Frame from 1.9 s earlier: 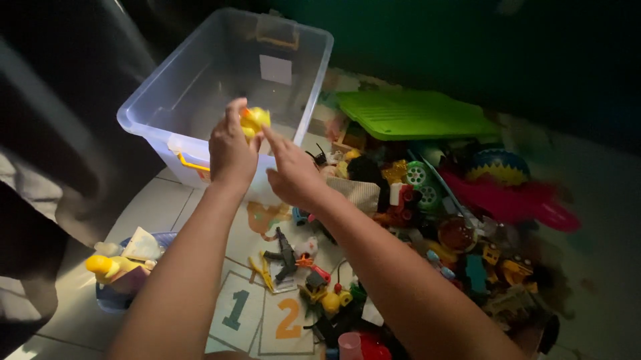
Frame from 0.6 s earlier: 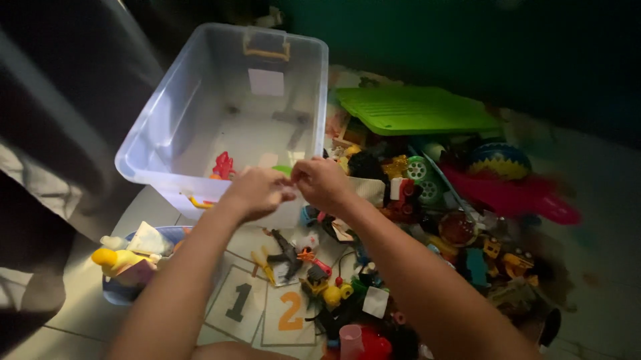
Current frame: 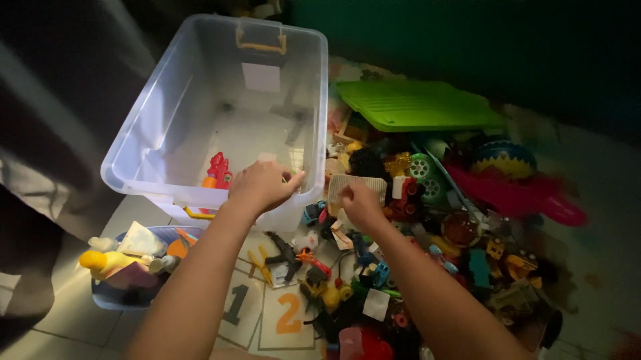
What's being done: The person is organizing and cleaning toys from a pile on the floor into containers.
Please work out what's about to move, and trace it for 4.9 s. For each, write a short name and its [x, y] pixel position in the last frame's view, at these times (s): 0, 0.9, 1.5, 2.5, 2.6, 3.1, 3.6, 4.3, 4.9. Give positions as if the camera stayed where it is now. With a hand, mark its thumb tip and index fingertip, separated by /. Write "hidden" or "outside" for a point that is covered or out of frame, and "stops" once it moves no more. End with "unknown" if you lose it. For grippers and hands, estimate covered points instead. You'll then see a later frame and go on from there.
small translucent cup: hidden [350, 165] [287, 152] hidden hidden hidden hidden hidden hidden
red and green wipes pack: [414, 271] [414, 271] [414, 271] [414, 271] [414, 271] hidden hidden [185, 264] [97, 257]
left hand: [304, 177]/[293, 188] [298, 173]/[292, 173] [275, 163]/[271, 118] [341, 209]/[341, 192] [354, 227]/[356, 211] [380, 282]/[375, 256] [367, 270]/[359, 250] [199, 277]/[212, 269] [109, 254]/[106, 230]
right hand: [345, 197]/[344, 194] [344, 179]/[365, 161] [280, 166]/[296, 138] [337, 187]/[341, 179] [348, 208]/[351, 201] [397, 263]/[401, 237] [400, 244]/[407, 228] [228, 219]/[224, 225] [190, 242]/[190, 238]

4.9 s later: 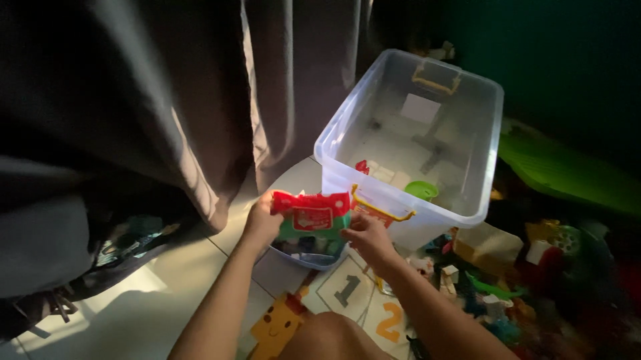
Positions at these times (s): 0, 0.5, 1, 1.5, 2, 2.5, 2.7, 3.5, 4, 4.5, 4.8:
red and green wipes pack: [311, 219] [284, 243] [277, 255] [283, 256] [297, 257] [278, 249] stops
black toy gun: [394, 266] [394, 266] [394, 266] [394, 266] [394, 266] [394, 266] [394, 266] [382, 267] [377, 253] [408, 161] [399, 167]
left hand: [283, 216]/[287, 197] [259, 242]/[267, 229] [253, 248]/[259, 242] [255, 249]/[266, 247] [287, 265]/[291, 254] [333, 269]/[326, 257] [369, 270]/[364, 262] [374, 271]/[374, 268] [363, 271]/[360, 259] [390, 166]/[392, 164] [386, 170]/[389, 171]
right hand: [343, 231]/[342, 228] [317, 259]/[323, 256] [310, 270]/[311, 265] [314, 267]/[319, 265] [332, 280]/[319, 260] [350, 275]/[342, 262] [366, 273]/[362, 264] [389, 277]/[391, 260] [375, 270]/[375, 249] [416, 180]/[419, 162] [407, 183]/[411, 173]

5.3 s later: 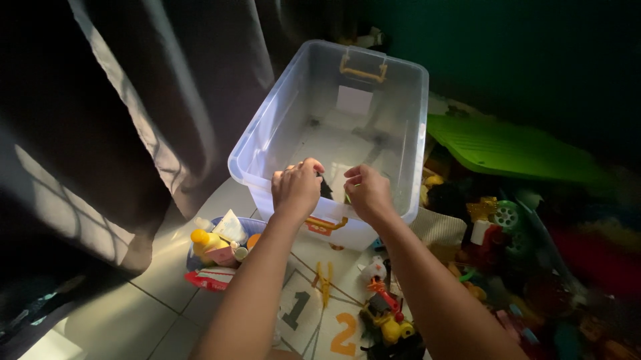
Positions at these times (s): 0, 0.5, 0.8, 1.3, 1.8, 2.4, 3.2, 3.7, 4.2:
small white toy figure: [376, 267] [376, 267] [372, 268] [364, 269] [356, 271] [374, 173] hidden hidden hidden
left hand: [321, 178]/[319, 171] [328, 188]/[325, 177] [329, 232]/[327, 219] [341, 273]/[351, 248] [351, 266]/[354, 258] [354, 187]/[346, 168] [369, 207]/[357, 195] [367, 208]/[357, 200] [361, 204]/[353, 197]
right hand: [348, 185]/[349, 176] [349, 184]/[346, 179] [343, 252]/[339, 243] [370, 283]/[365, 264] [358, 294]/[356, 270] [368, 189]/[379, 172] [383, 192]/[387, 178] [423, 215]/[429, 209] [400, 285]/[414, 265]

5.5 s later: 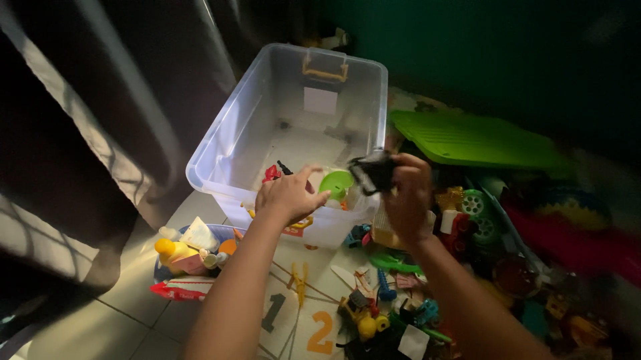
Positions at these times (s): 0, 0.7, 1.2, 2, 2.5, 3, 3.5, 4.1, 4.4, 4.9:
black toy vehicle: [373, 172] [322, 181] [327, 193] [333, 200] [333, 200] [333, 200] [333, 200] [333, 200] [333, 200] hidden
blue toy bulldozer: [359, 235] [359, 235] [359, 235] [359, 235] [359, 235] [353, 244] [389, 201] [424, 158] [358, 139] [331, 184]
left hand: [328, 196]/[318, 169] [311, 191]/[316, 169] [311, 193]/[314, 185] [314, 187]/[315, 184] [315, 186]/[315, 184] [312, 186]/[315, 183] [314, 185]/[314, 184] [314, 185]/[314, 185] [309, 189]/[307, 176] [306, 192]/[308, 191]
right hand: [384, 177]/[397, 174] [335, 185]/[340, 170] [336, 198]/[336, 179] [363, 175]/[367, 171] [375, 237]/[378, 240] [362, 254]/[353, 228] [379, 209]/[396, 196] [452, 159]/[448, 154] [355, 159]/[368, 129] [332, 209]/[316, 195]

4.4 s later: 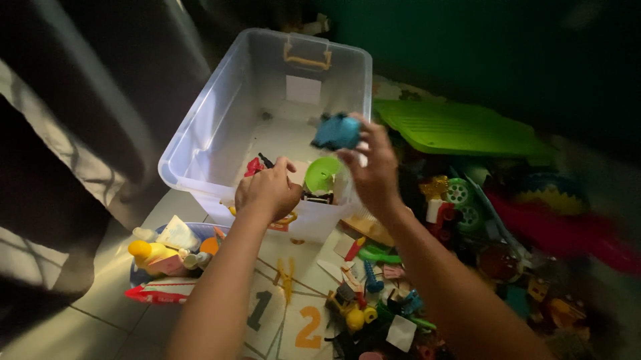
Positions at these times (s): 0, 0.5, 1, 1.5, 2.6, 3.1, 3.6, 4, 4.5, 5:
blue toy bulldozer: [338, 132] [310, 178] [305, 177] [314, 175] stops
beige ribbed plastic piece: [368, 226] [368, 226] [368, 226] [368, 226] [416, 136] [290, 148] [272, 165] [304, 178] stops
curved green plastic toy: [381, 255] [381, 255] [381, 255] [381, 255] [381, 255] [381, 255] [381, 255] [381, 255] [381, 255] [391, 242]
left hand: [290, 185]/[288, 171] [288, 188]/[290, 186] [285, 185]/[290, 186] [288, 183]/[293, 184] [288, 182]/[291, 181] [290, 186]/[293, 184] [291, 186]/[291, 184] stops
right hand: [337, 152]/[349, 120] [315, 203]/[299, 189] [313, 198]/[296, 183] [383, 163]/[384, 158] [442, 152]/[447, 145] [311, 157]/[302, 145] [302, 162]/[294, 152] [366, 157]/[365, 149] [381, 260]/[384, 250] [383, 263]/[381, 249]

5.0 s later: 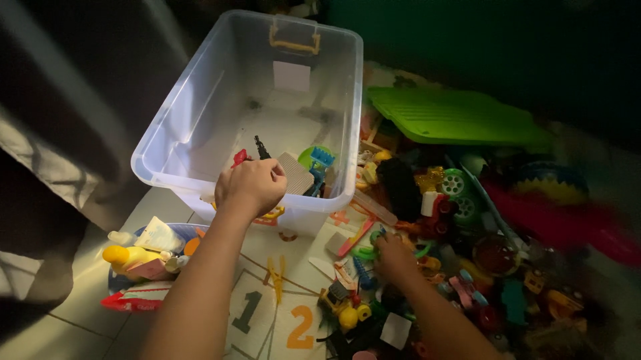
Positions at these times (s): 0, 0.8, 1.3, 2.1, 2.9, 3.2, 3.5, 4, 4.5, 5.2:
curved green plastic toy: [391, 250] [444, 99] [255, 159] hidden hidden hidden hidden hidden hidden hidden
yellow clothespin: [276, 279] [276, 279] [276, 279] [276, 279] [289, 263] [278, 258] [324, 233] hidden hidden hidden
left hand: [276, 176]/[279, 177] [277, 178]/[281, 178] [278, 181]/[279, 179] [275, 175]/[278, 176] [274, 175]/[278, 177] [273, 175]/[279, 174] [276, 175]/[281, 176] [276, 181]/[282, 183] [292, 199]/[295, 193] [333, 311]/[338, 284]
right hand: [377, 258]/[375, 244] [432, 114]/[430, 97] [285, 173]/[286, 158] [323, 221]/[305, 201] [289, 284]/[280, 275] [282, 264]/[283, 254] [323, 228]/[323, 218] [300, 171]/[303, 162] [305, 184]/[309, 183] [311, 183]/[314, 182]

